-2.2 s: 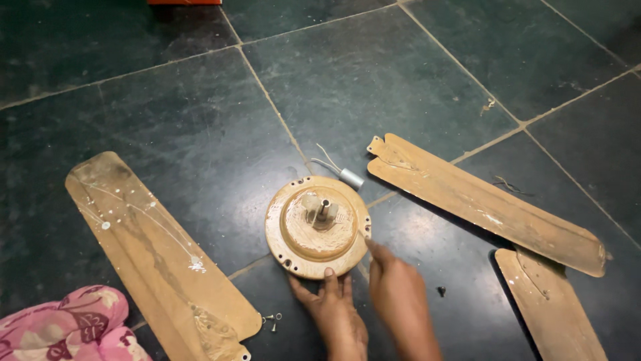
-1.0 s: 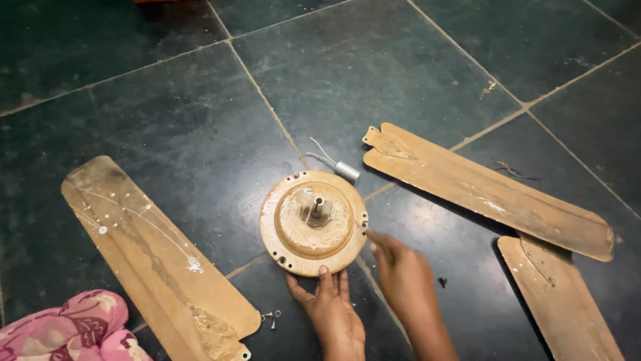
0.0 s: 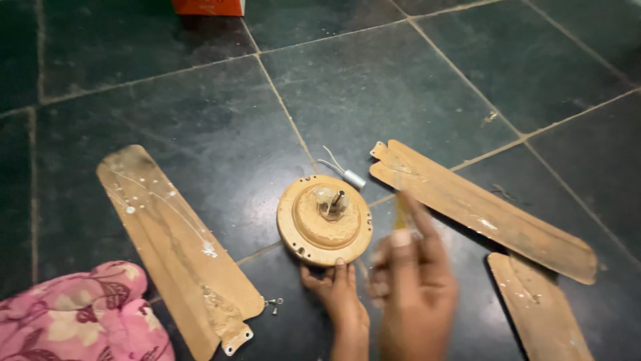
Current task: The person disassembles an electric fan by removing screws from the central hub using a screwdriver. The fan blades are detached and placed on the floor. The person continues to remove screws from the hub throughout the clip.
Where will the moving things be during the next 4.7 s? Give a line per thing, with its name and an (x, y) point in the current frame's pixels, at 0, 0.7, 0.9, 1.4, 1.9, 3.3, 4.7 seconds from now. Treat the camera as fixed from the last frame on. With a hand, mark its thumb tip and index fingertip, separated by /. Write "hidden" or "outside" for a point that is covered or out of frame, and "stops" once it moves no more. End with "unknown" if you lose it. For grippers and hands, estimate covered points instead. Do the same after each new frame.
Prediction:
yellow-handled screwdriver: (401, 216) (387, 263) (388, 263) (386, 268) (398, 264) (374, 274) (375, 274)
left hand: (340, 264)/(307, 260) (358, 263)/(362, 259) (347, 259)/(361, 265) (314, 262)/(295, 256) (335, 264)/(324, 256) stops
right hand: (391, 244)/(401, 210) (376, 274)/(389, 249) (380, 272)/(391, 248) (378, 269)/(385, 250) (405, 266)/(399, 253) (380, 268)/(372, 266) (366, 270)/(363, 261)

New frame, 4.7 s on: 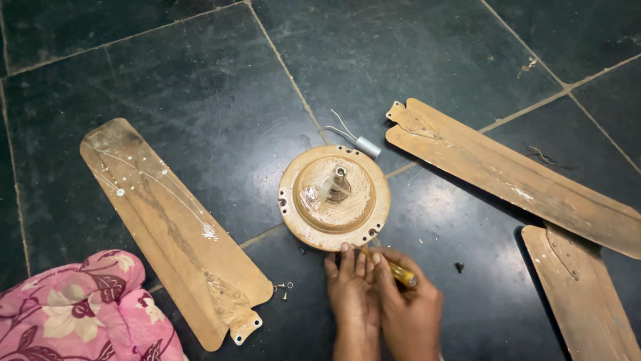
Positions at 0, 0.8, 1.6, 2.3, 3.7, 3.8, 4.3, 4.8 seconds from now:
yellow-handled screwdriver: (389, 266) (392, 260) (391, 265) (401, 261) (438, 245) (442, 230) (408, 196) (405, 202)
left hand: (346, 248)/(335, 241) (346, 248)/(334, 242) (349, 249)/(337, 243) (328, 252)/(317, 242) (354, 247)/(342, 238) (358, 247)/(343, 240) (354, 244)/(350, 235) (351, 247)/(347, 239)
right hand: (378, 262)/(375, 250) (389, 258)/(388, 245) (381, 263)/(376, 252) (396, 258)/(393, 246) (473, 219)/(448, 239) (479, 199)/(453, 223) (417, 165)/(419, 196) (412, 169)/(417, 200)

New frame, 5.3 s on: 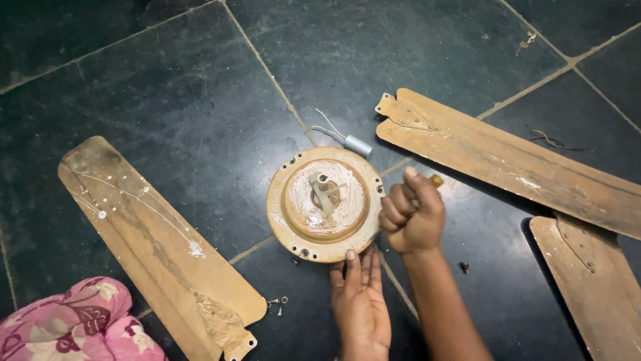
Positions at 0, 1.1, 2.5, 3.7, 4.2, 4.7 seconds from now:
yellow-handled screwdriver: (409, 206) (412, 208) (398, 214) (402, 214) (407, 212) (402, 218)

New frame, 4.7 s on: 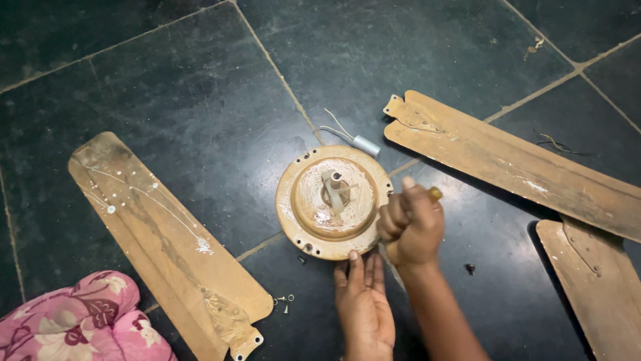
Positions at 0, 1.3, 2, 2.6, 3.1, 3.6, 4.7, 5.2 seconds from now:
yellow-handled screwdriver: (408, 216) (406, 216) (416, 223) (455, 263) (462, 251) (397, 284) (447, 316) (413, 287)
left hand: (352, 256)/(348, 246) (351, 257)/(348, 245) (354, 257)/(351, 245) (314, 256)/(284, 254) (321, 252)/(285, 253) (289, 258)/(274, 252) (292, 263)/(293, 244) (314, 247)/(303, 237)
right hand: (416, 179)/(420, 214) (413, 180)/(417, 217) (426, 192)/(424, 222) (489, 245)/(447, 251) (491, 241)/(458, 239) (391, 268)/(380, 259) (451, 301)/(436, 289) (411, 282)/(405, 274)

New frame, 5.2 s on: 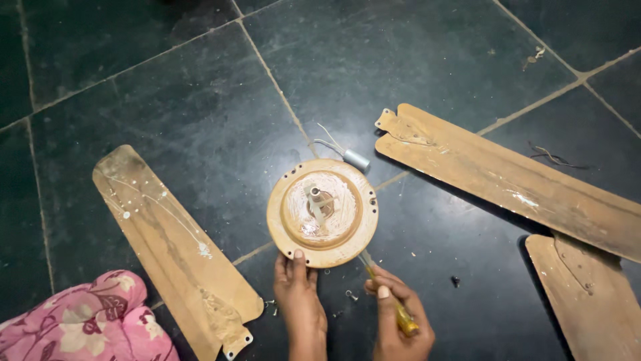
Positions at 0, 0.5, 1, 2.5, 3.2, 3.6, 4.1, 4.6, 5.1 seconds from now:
yellow-handled screwdriver: (388, 294) (360, 290) (368, 291) (397, 298) (349, 291) (370, 295) (366, 288) (371, 291) (367, 282)
left hand: (298, 252)/(291, 242) (316, 252)/(308, 242) (316, 258)/(310, 246) (325, 257)/(321, 249) (320, 251)/(333, 241) (291, 267)/(271, 262) (327, 258)/(321, 249) (328, 257)/(321, 249) (329, 257)/(325, 245)
right hand: (386, 289)/(381, 281) (356, 286)/(350, 275) (361, 287)/(359, 274) (392, 297)/(386, 281) (350, 303)/(354, 278) (362, 297)/(366, 271) (364, 294)/(364, 264) (366, 295)/(366, 265) (370, 286)/(366, 270)

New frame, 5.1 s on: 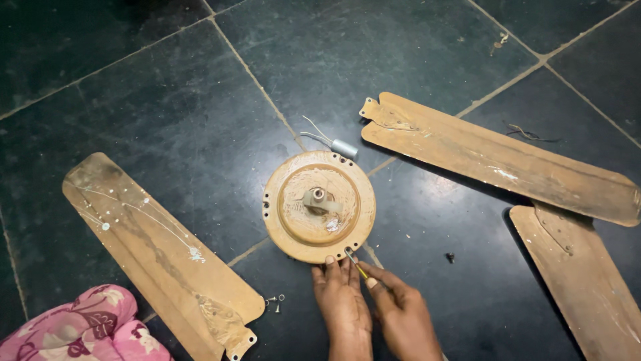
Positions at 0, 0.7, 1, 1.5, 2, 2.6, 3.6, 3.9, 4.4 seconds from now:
left hand: (328, 257)/(323, 247) (340, 255)/(330, 247) (343, 254)/(335, 247) (339, 254)/(329, 246) (338, 253)/(328, 244) (331, 255)/(319, 247) (327, 257)/(316, 252) stops
right hand: (372, 283)/(366, 268) (373, 275)/(369, 256) (373, 275)/(373, 254) (375, 278)/(376, 253) (377, 278)/(377, 252) (370, 281)/(368, 255) (371, 291)/(365, 259) (365, 285)/(363, 261) (370, 288)/(368, 258)

